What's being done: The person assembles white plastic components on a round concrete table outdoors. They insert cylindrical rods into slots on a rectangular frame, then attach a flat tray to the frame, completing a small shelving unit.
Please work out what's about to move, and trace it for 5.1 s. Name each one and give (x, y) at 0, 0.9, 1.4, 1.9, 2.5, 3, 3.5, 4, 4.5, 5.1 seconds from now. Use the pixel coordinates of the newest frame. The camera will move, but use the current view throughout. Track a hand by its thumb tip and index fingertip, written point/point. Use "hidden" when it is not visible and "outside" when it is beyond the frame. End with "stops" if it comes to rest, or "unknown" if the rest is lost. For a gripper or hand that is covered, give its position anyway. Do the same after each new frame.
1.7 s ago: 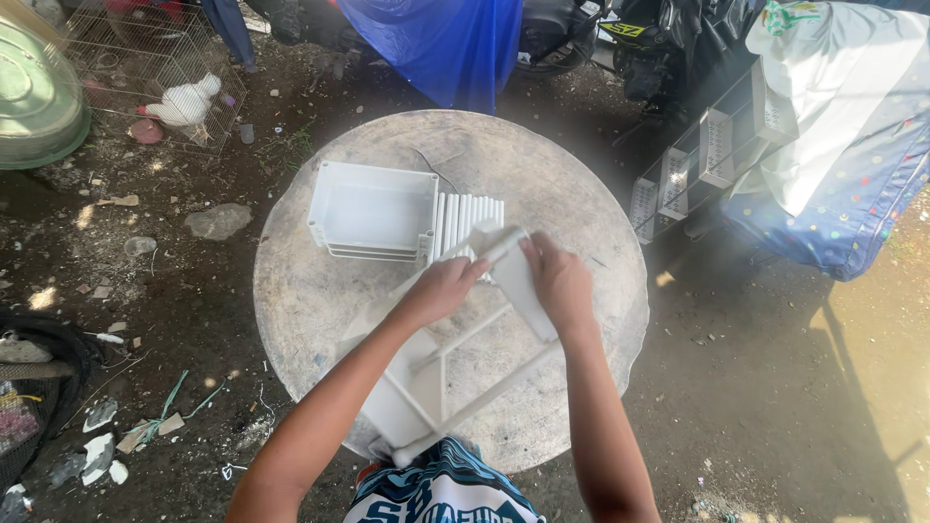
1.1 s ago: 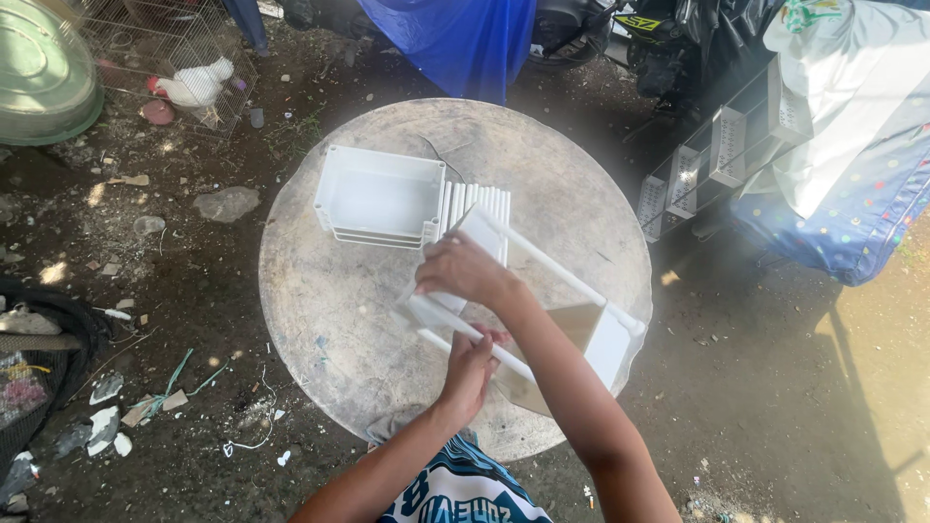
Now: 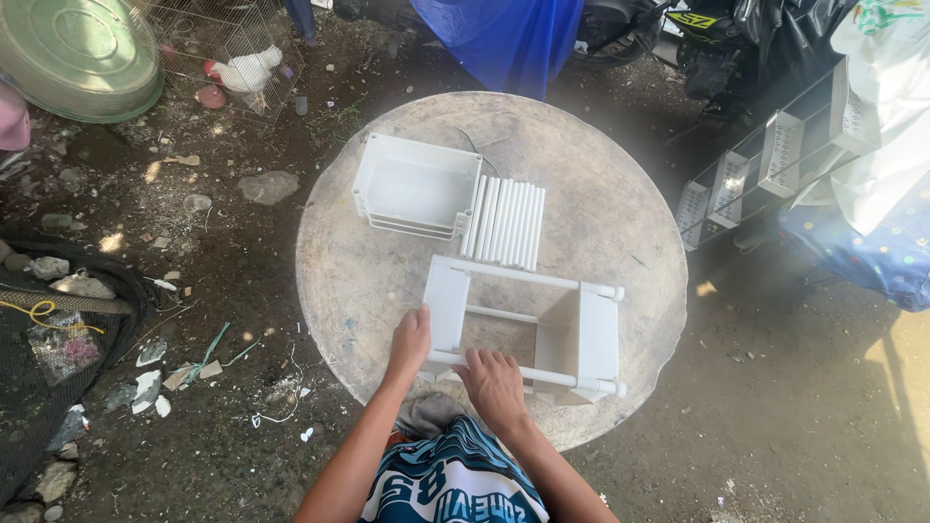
left hand: (424, 302)/(424, 316) (426, 298)/(422, 322) (424, 289)/(423, 311) (400, 303)/(402, 287) (492, 311)/(489, 287) (425, 260)/(429, 266) (431, 243)/(429, 269) (436, 243)/(430, 270) (433, 246)/(430, 273) (427, 245)/(425, 271)
right hand: (454, 367)/(470, 364) (450, 356)/(476, 361) (452, 358)/(474, 355) (470, 344)/(466, 319) (508, 298)/(493, 278) (493, 273)/(493, 280) (482, 267)/(496, 277) (466, 272)/(484, 272) (459, 270)/(480, 273) (456, 268)/(479, 277)

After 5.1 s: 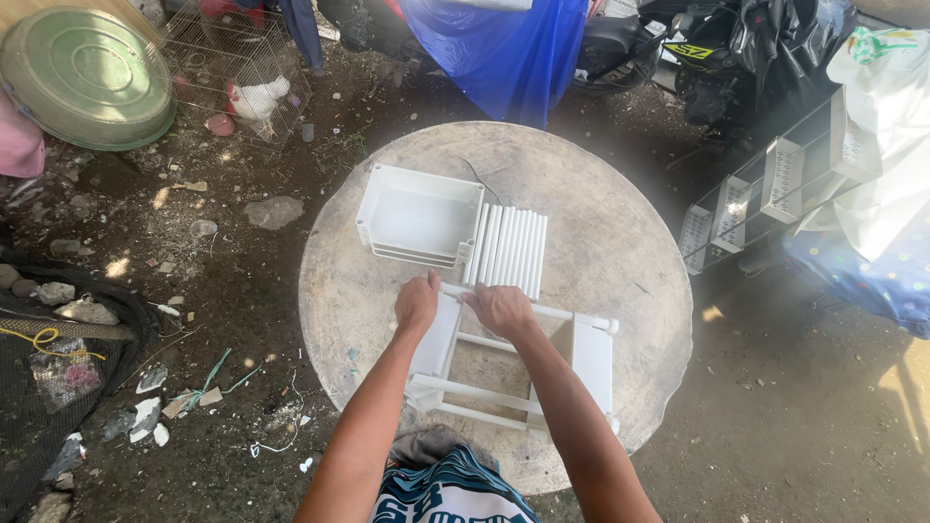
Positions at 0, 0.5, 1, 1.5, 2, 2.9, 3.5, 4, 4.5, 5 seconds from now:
white plastic tray: (434, 343) (424, 343) (418, 340) (415, 338) (415, 342) (406, 320) (400, 347) (423, 337) (449, 309) (436, 328)
white plastic tray with four rods: (574, 372) (564, 377) (551, 386) (544, 391) (538, 400) (549, 379) (545, 381) (567, 368) (579, 357) (568, 379)
left hand: (432, 271)/(430, 296) (422, 268)/(420, 295) (413, 261)/(412, 285) (410, 263)/(408, 288) (423, 269)/(417, 294) (401, 243)/(398, 267) (392, 277)/(394, 307) (414, 321)/(421, 316) (426, 363)/(424, 328) (410, 382)/(413, 355)
right hand: (461, 294)/(484, 303) (451, 300)/(475, 303) (445, 302)/(468, 301) (441, 302)/(466, 309) (444, 296)/(471, 320) (467, 274)/(479, 289) (512, 307)/(516, 306) (539, 374)/(538, 360) (521, 425)/(522, 416) (494, 452)/(501, 437)

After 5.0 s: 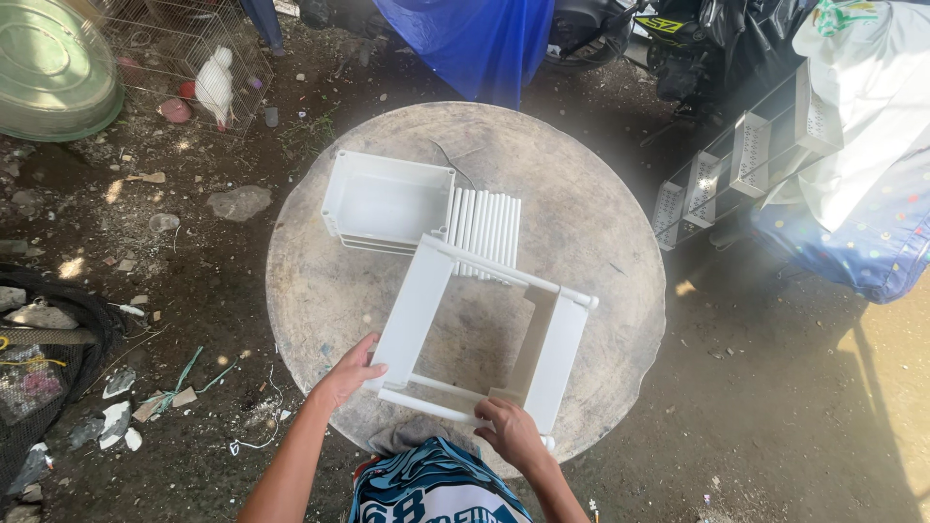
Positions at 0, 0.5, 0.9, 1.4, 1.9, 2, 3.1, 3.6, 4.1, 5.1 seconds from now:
white plastic tray: (414, 312) (442, 294) (424, 303) (416, 323) (414, 320) (414, 322) (409, 339) (409, 319) (407, 314) (402, 323)
left hand: (389, 367)/(392, 340) (400, 360)/(407, 338) (395, 357)/(388, 355) (370, 365)/(378, 353) (401, 250)/(401, 272) (410, 248)/(406, 271) (401, 259)/(402, 283) (406, 265)/(398, 279) (388, 318)/(384, 339) (376, 321)/(384, 332)
right hand: (475, 432)/(482, 418) (477, 416)/(476, 403) (480, 405)/(476, 388) (460, 434)/(462, 443) (489, 294)/(493, 277) (478, 289)/(486, 272) (437, 285)/(462, 289) (447, 278)/(460, 274) (412, 374)/(428, 372) (418, 383)/(428, 376)

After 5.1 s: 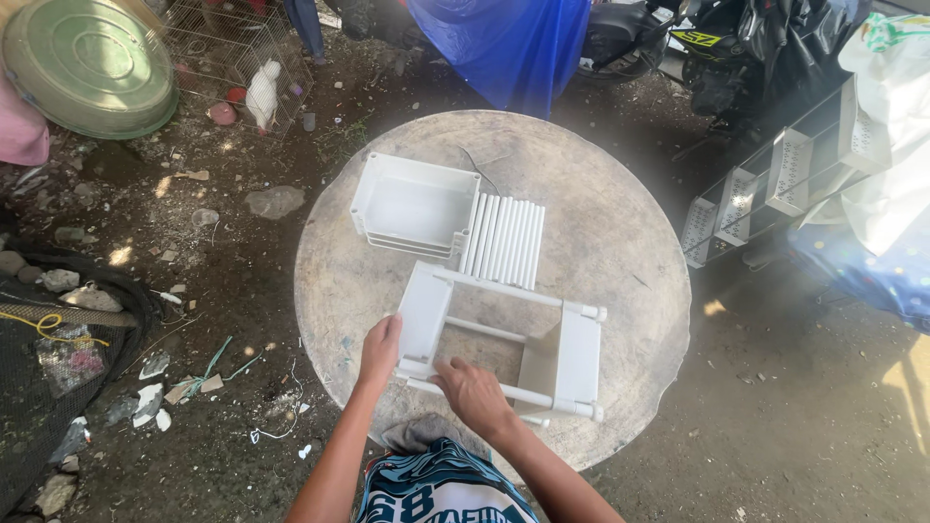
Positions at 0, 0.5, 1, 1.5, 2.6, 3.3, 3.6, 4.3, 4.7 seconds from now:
white plastic tray: (421, 320) (425, 320) (421, 325) (418, 330) (418, 347) (356, 301) (380, 313) (336, 352) (341, 346)
white plastic tray with four rods: (561, 359) (560, 369) (555, 374) (546, 380) (541, 405) (608, 392) (562, 376) (481, 346) (481, 342)
left hand: (397, 316)/(404, 327) (423, 260)/(415, 281) (419, 255)/(416, 283) (412, 258)/(409, 282) (417, 271)/(413, 283) (329, 232)/(321, 244) (359, 249)/(351, 263) (336, 291)/(331, 312) (343, 293)/(332, 317)
right hand: (434, 378)/(444, 372) (470, 291)/(481, 278) (465, 291)/(487, 300) (458, 300)/(478, 307) (450, 302)/(471, 316) (522, 295)/(545, 303) (514, 280)/(532, 290) (566, 299)/(560, 317) (556, 310)/(561, 310)

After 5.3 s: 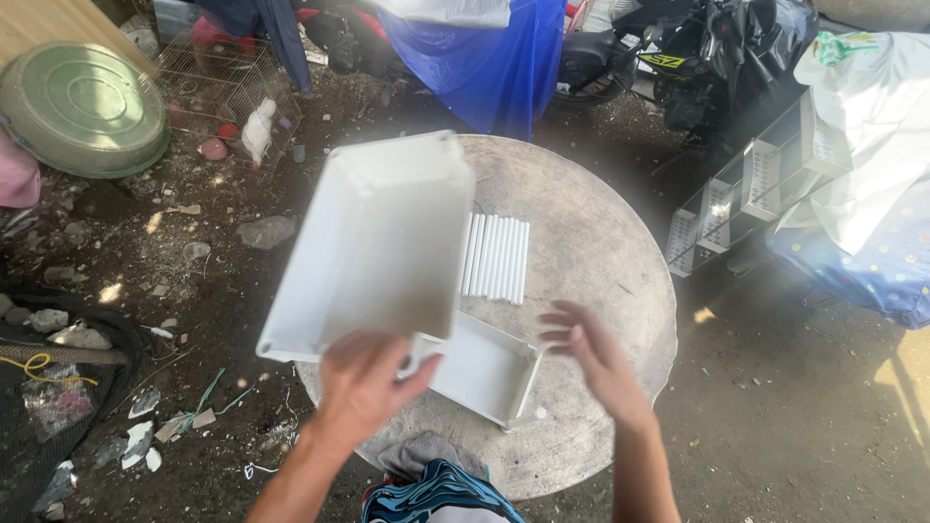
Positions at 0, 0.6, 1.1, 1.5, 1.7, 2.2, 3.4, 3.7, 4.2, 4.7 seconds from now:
white plastic tray: (375, 247) (580, 318) (550, 334) (503, 335) (487, 338) (420, 301) (408, 230) (374, 139) (376, 187) (387, 197)
left hand: (435, 353)/(408, 352) (452, 411)/(451, 381) (463, 388)/(480, 387) (420, 385)/(433, 380) (388, 376)/(390, 389) (350, 328)/(366, 318) (390, 312)/(399, 319) (367, 236)/(377, 231) (376, 246)/(381, 246) (384, 252)/(386, 252)
right hand: (570, 328)/(549, 303) (569, 385)/(575, 356) (521, 395)/(523, 366) (552, 414)/(548, 368) (573, 416)/(565, 360) (511, 394)/(521, 371) (580, 302)/(586, 272) (561, 330)/(571, 306) (546, 409)/(551, 408) (545, 404)/(549, 406)

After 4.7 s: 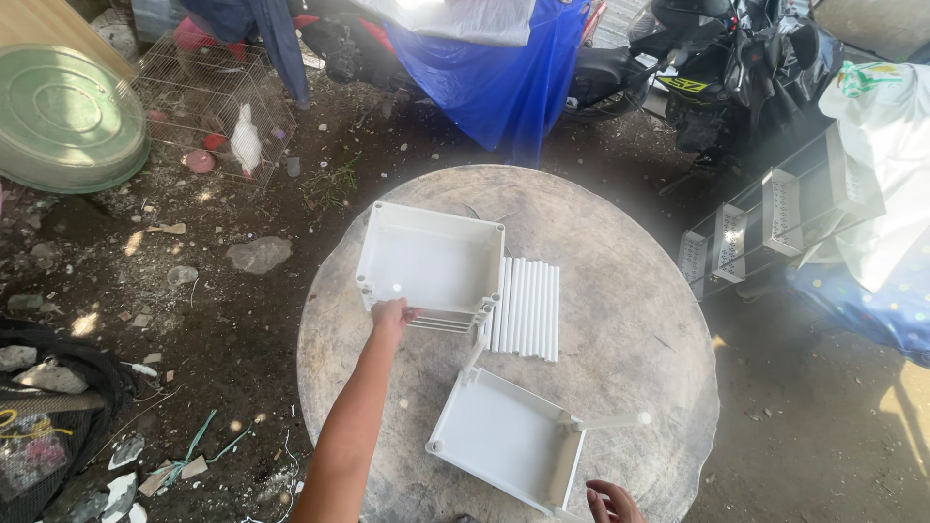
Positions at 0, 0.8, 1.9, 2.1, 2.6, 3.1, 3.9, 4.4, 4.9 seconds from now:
white plastic tray with four rods: (506, 439) (506, 439) (506, 430) (487, 427) (486, 437) (490, 450) (466, 419) (466, 425) (474, 423)
left hand: (405, 296)/(406, 296) (406, 300)/(408, 301) (438, 433)/(436, 419) (446, 442)/(450, 425) (506, 490)/(516, 471) (552, 487)/(540, 425) (499, 379)/(434, 341) (496, 387)/(439, 345) (497, 421)/(427, 379)
right hand: (589, 480)/(589, 479) (590, 488)/(588, 487) (587, 507)/(576, 497) (590, 511)/(573, 498) (529, 514)/(522, 510) outside/(564, 468) (510, 369)/(511, 344) (499, 366)/(499, 355) (515, 495)/(523, 467)

